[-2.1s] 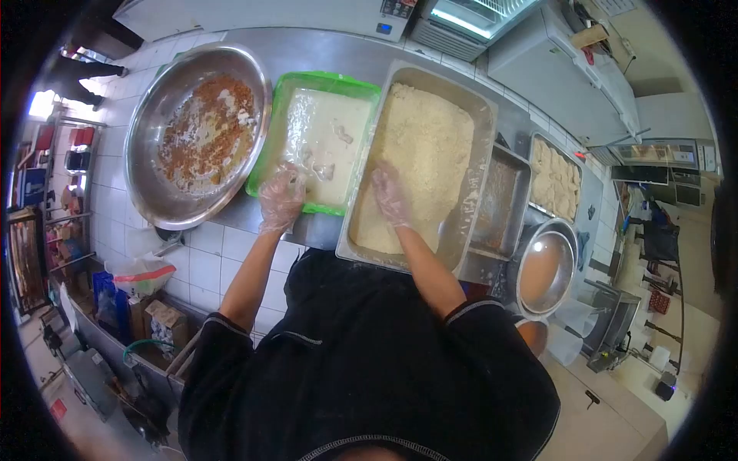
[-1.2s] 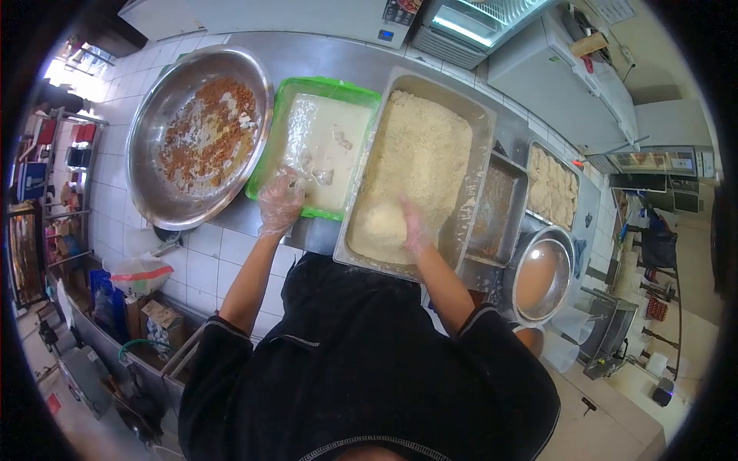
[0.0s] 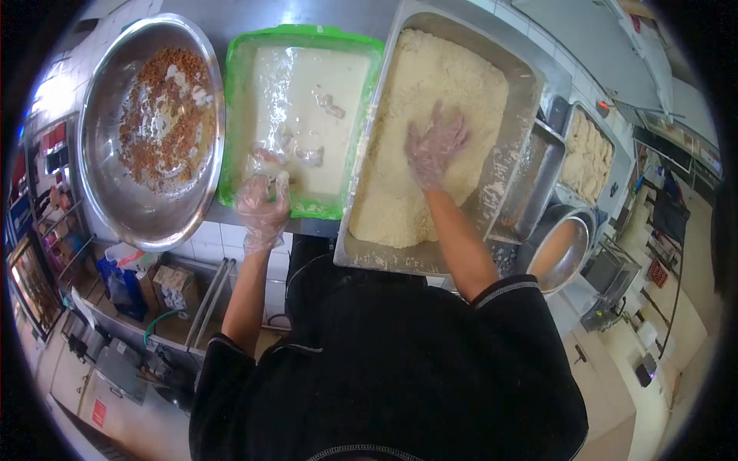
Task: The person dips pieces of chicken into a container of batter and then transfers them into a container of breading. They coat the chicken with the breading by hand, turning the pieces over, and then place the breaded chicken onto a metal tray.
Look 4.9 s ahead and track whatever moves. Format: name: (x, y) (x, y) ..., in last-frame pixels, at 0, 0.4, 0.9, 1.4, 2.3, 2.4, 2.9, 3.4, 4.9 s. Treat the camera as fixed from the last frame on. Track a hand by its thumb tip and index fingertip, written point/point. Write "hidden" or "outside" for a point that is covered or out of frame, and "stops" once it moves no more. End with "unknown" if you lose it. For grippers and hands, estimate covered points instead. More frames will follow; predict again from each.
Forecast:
breaded chicken piece: hidden hidden hidden hidden hidden hidden (421, 172) (429, 198) hidden
left hand: (282, 178)/(275, 180) (282, 178)/(273, 184) (284, 176)/(278, 176) (284, 178)/(273, 185) (282, 187)/(273, 187) (282, 189)/(273, 188) (283, 195)/(271, 185) (284, 193)/(258, 173) (285, 194)/(277, 194)
right hand: (413, 125)/(439, 104) (444, 102)/(465, 87) (426, 103)/(445, 86) (420, 101)/(442, 84) (423, 145)/(443, 134) (418, 160)/(433, 152) (411, 177)/(424, 161) (426, 195)/(439, 181) (455, 131)/(449, 117)

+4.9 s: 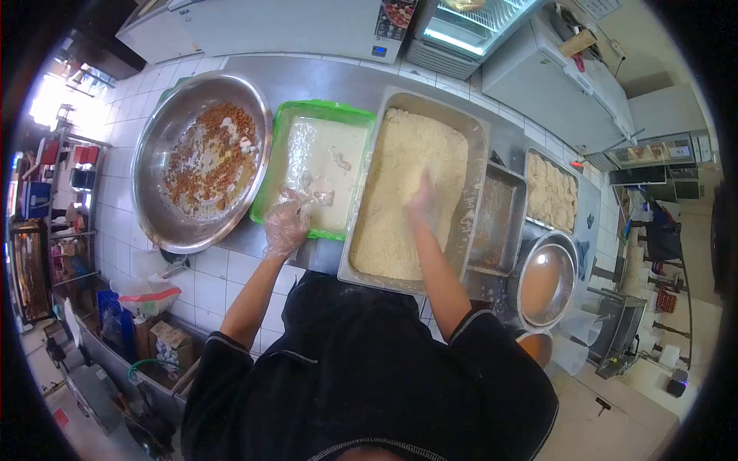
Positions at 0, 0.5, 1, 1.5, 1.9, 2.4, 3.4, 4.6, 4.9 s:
right hand: (428, 172)/(424, 168) (399, 179)/(417, 162) (397, 182)/(410, 162) (397, 196)/(412, 181) (394, 196)/(407, 178) (390, 209)/(405, 193) (394, 215)/(406, 196) (411, 222)/(412, 217) (414, 223)/(419, 218)

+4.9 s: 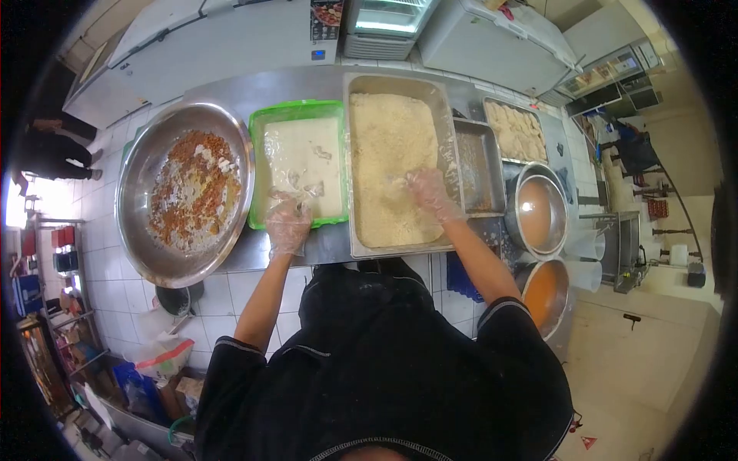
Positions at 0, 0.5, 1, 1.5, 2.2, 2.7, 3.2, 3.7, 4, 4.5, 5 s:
breaded chicken piece: (398, 182) (433, 150) (523, 139) hidden hidden hidden hidden hidden hidden hidden hidden
battered chicken piece: (323, 153) (323, 153) (323, 153) (323, 153) (321, 149) (319, 146) (315, 150) (304, 183) (302, 198) hidden hidden
left hand: (305, 208)/(292, 202) (302, 194)/(293, 188) (315, 192)/(296, 185) (322, 187)/(292, 178) (320, 150)/(323, 142) (319, 143)/(319, 139) (310, 142)/(310, 139) (300, 187)/(295, 184) (305, 205)/(295, 202) (298, 191)/(294, 187) (309, 191)/(301, 190)
right hand: (405, 187)/(408, 182) (445, 150)/(448, 143) (530, 138)/(531, 131) (519, 135)/(519, 133) (459, 194)/(458, 189) (475, 200)/(478, 193) (479, 192)/(479, 187) (464, 190)/(463, 186) (460, 185)/(459, 182) (454, 185)/(455, 183) (452, 180)/(453, 172)

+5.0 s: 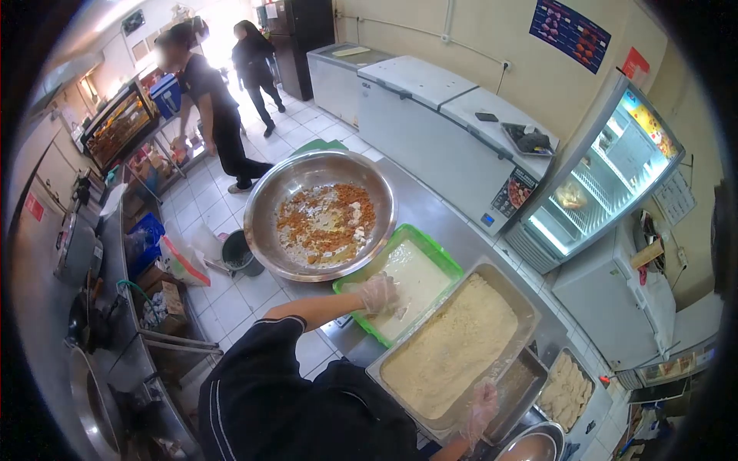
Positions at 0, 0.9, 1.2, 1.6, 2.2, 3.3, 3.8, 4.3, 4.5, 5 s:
left hand: (387, 307)/(384, 301) (385, 288)/(381, 284) (382, 289)/(379, 285) (381, 290)/(378, 284) (385, 294)/(379, 285) (374, 280)/(373, 273) (389, 286)/(386, 280) (388, 291)/(384, 285) (391, 299)/(386, 292) (398, 312)/(394, 301)
right hand: (478, 387)/(485, 383) (452, 340)/(443, 336) (417, 369)/(403, 367) (401, 363)/(398, 360) (427, 337)/(418, 336) (471, 331)/(466, 318) (460, 330)/(448, 322) (461, 354)/(449, 343) (452, 364)/(457, 350) (467, 379)/(462, 362)

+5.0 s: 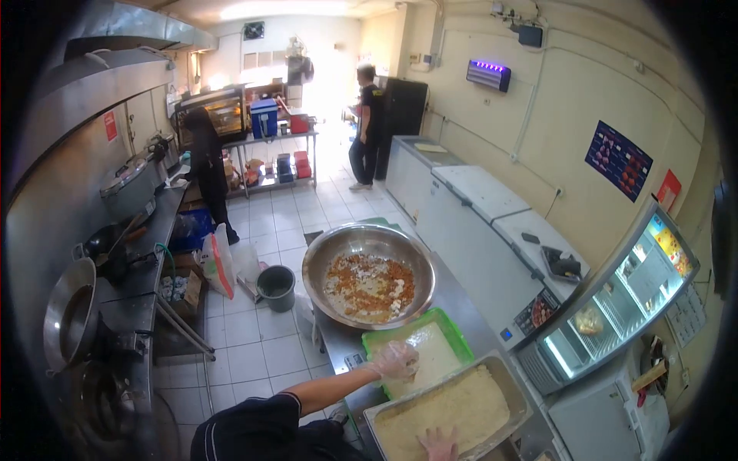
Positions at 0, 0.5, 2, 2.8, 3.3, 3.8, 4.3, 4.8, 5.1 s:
battered chicken piece: (412, 372) (411, 381) (429, 415) (447, 427) (447, 427) hidden hidden hidden hidden
left hand: (414, 368)/(413, 359) (417, 377)/(411, 372) (478, 397)/(479, 390) (403, 364)/(405, 357) (397, 366)/(401, 352) (401, 368)/(401, 358) (401, 370)/(399, 367) stops
right hand: (454, 440)/(452, 428) (450, 438)/(432, 429) (434, 451)/(428, 455) (416, 405)/(413, 406) (409, 414)/(398, 415) (447, 436)/(439, 442) (398, 426)/(402, 445) (403, 421)/(406, 422) (455, 426)/(448, 415)

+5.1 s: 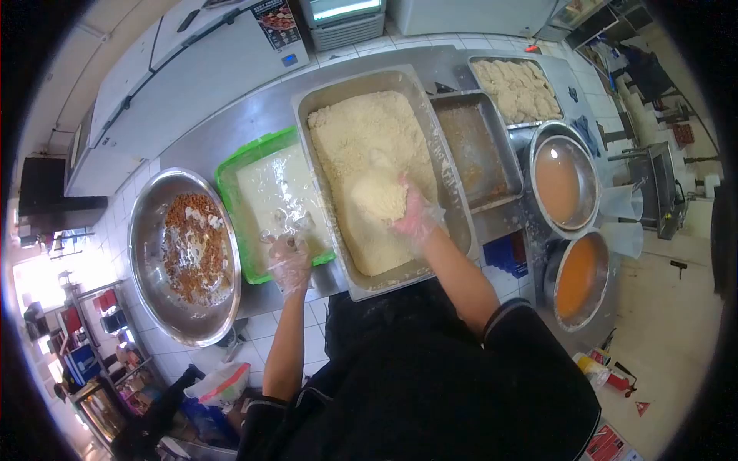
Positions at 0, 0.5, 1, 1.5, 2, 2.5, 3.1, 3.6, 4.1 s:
right hand: (392, 178)/(371, 183) (343, 218)/(336, 203) (363, 239)/(370, 238) (404, 198)/(394, 202) (368, 167)/(374, 141) (357, 180)/(361, 153) (347, 161)/(351, 138) (361, 185)/(361, 163) (364, 169)/(369, 145)

